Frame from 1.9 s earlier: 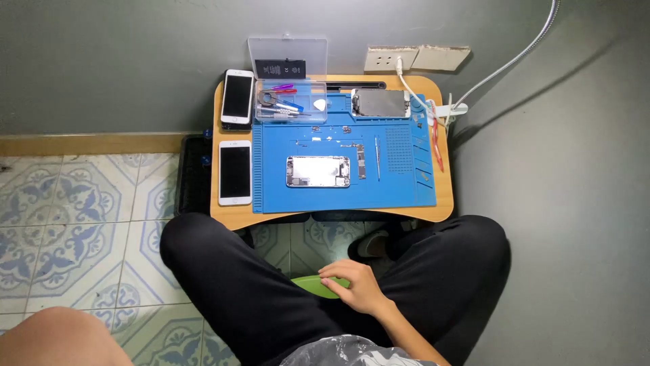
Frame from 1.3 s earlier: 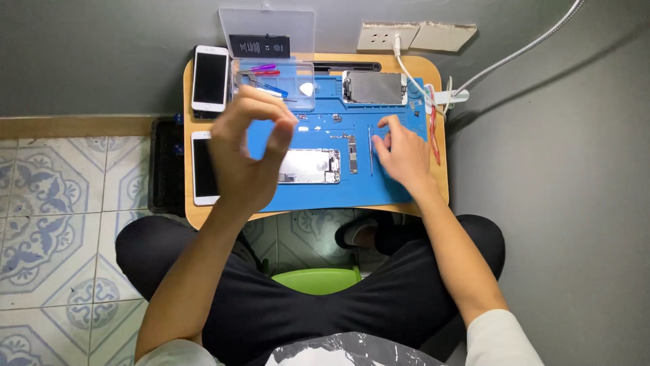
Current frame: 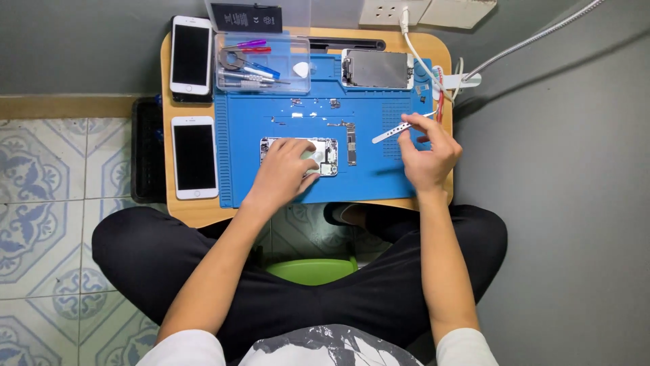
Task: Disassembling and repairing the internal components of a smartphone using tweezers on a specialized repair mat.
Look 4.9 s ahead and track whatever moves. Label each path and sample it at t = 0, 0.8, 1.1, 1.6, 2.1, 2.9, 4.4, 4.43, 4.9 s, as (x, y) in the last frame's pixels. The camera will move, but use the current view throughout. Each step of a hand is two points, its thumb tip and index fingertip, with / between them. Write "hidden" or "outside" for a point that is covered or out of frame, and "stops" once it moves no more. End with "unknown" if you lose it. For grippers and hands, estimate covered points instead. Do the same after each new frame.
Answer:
metal tweezers: (398, 129) (419, 116) stops
right hand: (408, 125)/(404, 118) (409, 109)/(405, 114) (404, 110)/(401, 116) stops

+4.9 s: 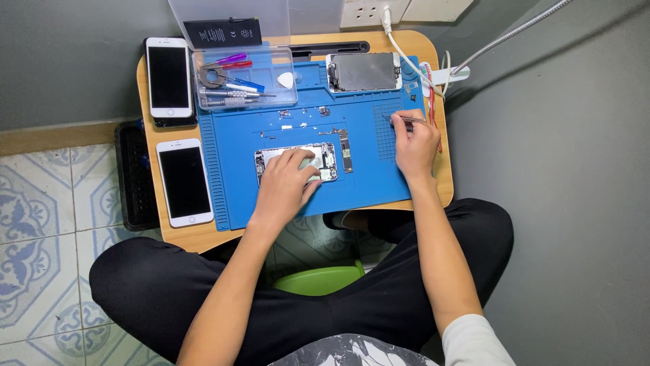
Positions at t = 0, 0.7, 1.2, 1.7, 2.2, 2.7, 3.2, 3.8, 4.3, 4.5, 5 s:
metal tweezers: (411, 119) (360, 168) (345, 181) (337, 183) (336, 183) (337, 182) (376, 162) (392, 133) (388, 130) (386, 132) (383, 139)
left hand: (315, 181)/(316, 177) (308, 184)/(308, 145) (301, 172)/(308, 135) (301, 172)/(308, 140) (302, 171)/(310, 138) (302, 171)/(309, 138) (301, 164)/(313, 136) (300, 151)/(312, 142) (298, 153)/(311, 145) (295, 155)/(309, 148) (295, 159)/(309, 149)
right hand: (396, 113)/(392, 119) (347, 164)/(350, 166) (328, 173)/(333, 177) (321, 176)/(325, 181) (321, 176)/(326, 181) (322, 175)/(326, 179) (367, 152)/(364, 152) (393, 137)/(394, 125) (388, 124)/(389, 121) (337, 97)/(334, 97) (261, 88)/(263, 80)

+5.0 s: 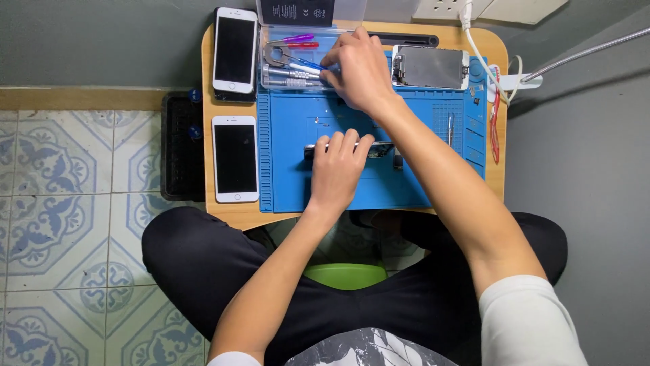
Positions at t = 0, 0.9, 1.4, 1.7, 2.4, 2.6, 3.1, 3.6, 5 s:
small blue screwdriver: (313, 65) (429, 118) (385, 161) (376, 153) (379, 143) (380, 144) (378, 144) (378, 144) (416, 139)
left hand: (345, 149)/(363, 141) (346, 149)/(367, 131) (348, 150)/(367, 128) (348, 152)/(367, 128) (350, 157)/(367, 125) (351, 157)/(367, 126) (351, 157)/(367, 126) (351, 155)/(366, 127) (364, 158)/(362, 158)
right hand: (319, 72)/(323, 64) (427, 116)/(432, 107) (379, 158)/(379, 157) (376, 158)/(376, 146) (372, 152)/(384, 137) (372, 152)/(384, 137) (371, 152)/(382, 140) (371, 152)/(383, 139) (399, 147)/(431, 129)

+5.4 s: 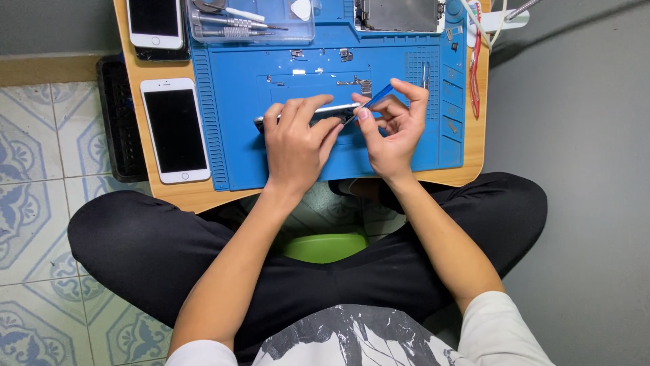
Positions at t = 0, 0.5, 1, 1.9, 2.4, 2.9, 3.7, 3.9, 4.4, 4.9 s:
small blue screwdriver: (375, 99) (372, 100) (372, 101) (372, 102) (373, 105) (343, 113) (339, 114) (339, 114) (336, 111) hidden
left hand: (340, 120)/(333, 123) (340, 119)/(335, 122) (340, 119)/(335, 123) (341, 119)/(334, 123) (320, 119)/(318, 123) (320, 118)/(317, 124) (320, 120)/(317, 124) (320, 119)/(317, 124) stops
right hand: (360, 110)/(392, 84) (356, 112)/(389, 87) (355, 113)/(388, 88) (355, 113)/(388, 88) (357, 113)/(389, 95) (338, 121)/(351, 106) (334, 121)/(346, 106) (334, 120)/(345, 107) (335, 117)/(340, 104) (330, 110)/(328, 105)

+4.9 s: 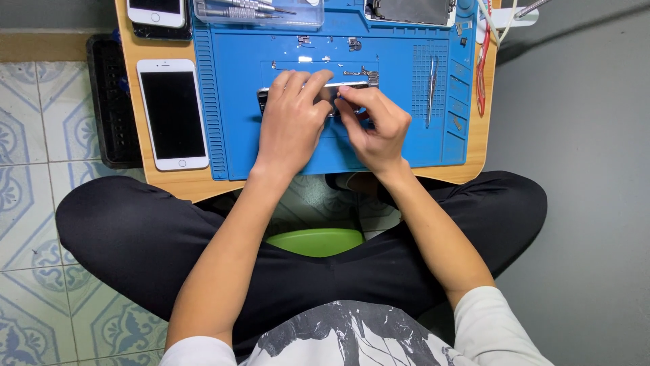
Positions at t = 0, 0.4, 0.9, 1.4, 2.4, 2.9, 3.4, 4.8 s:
right hand: (340, 99)/(338, 93) (340, 99)/(338, 93) (339, 99)/(338, 97) (340, 95)/(343, 98) (339, 92)/(341, 97) (341, 90)/(343, 91) (337, 90)/(342, 91) (366, 91)/(380, 79)

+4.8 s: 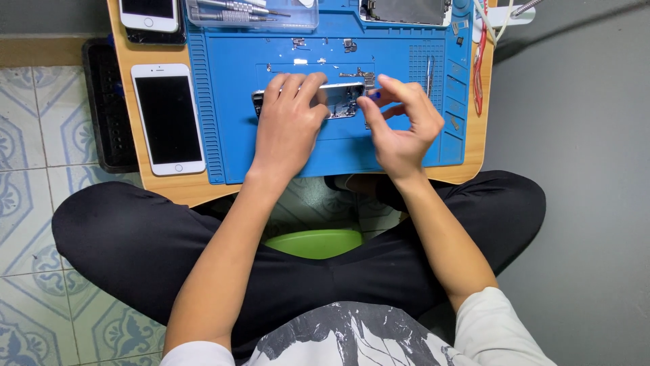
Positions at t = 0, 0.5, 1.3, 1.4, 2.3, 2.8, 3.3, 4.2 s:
open smartphone rear housing: (308, 103) (307, 101) (307, 100) (307, 100) (327, 114) (330, 149) (335, 155) (350, 159)
small blue screwdriver: (374, 96) (428, 85) hidden hidden (393, 108) (386, 120) (382, 119) (380, 109)
left hand: (326, 108)/(322, 112) (323, 109)/(322, 115) (326, 112)/(326, 116) (326, 113)/(327, 117) (338, 129)/(324, 114) (344, 122)/(335, 93) (345, 124)/(336, 104) (346, 147)/(346, 105)
right hand: (360, 93)/(374, 81) (432, 75)/(433, 76) (359, 103)/(357, 100) (359, 103)/(357, 101) (374, 100)/(369, 103) (358, 111)/(349, 110) (354, 113)/(350, 109) (361, 111)/(356, 114)

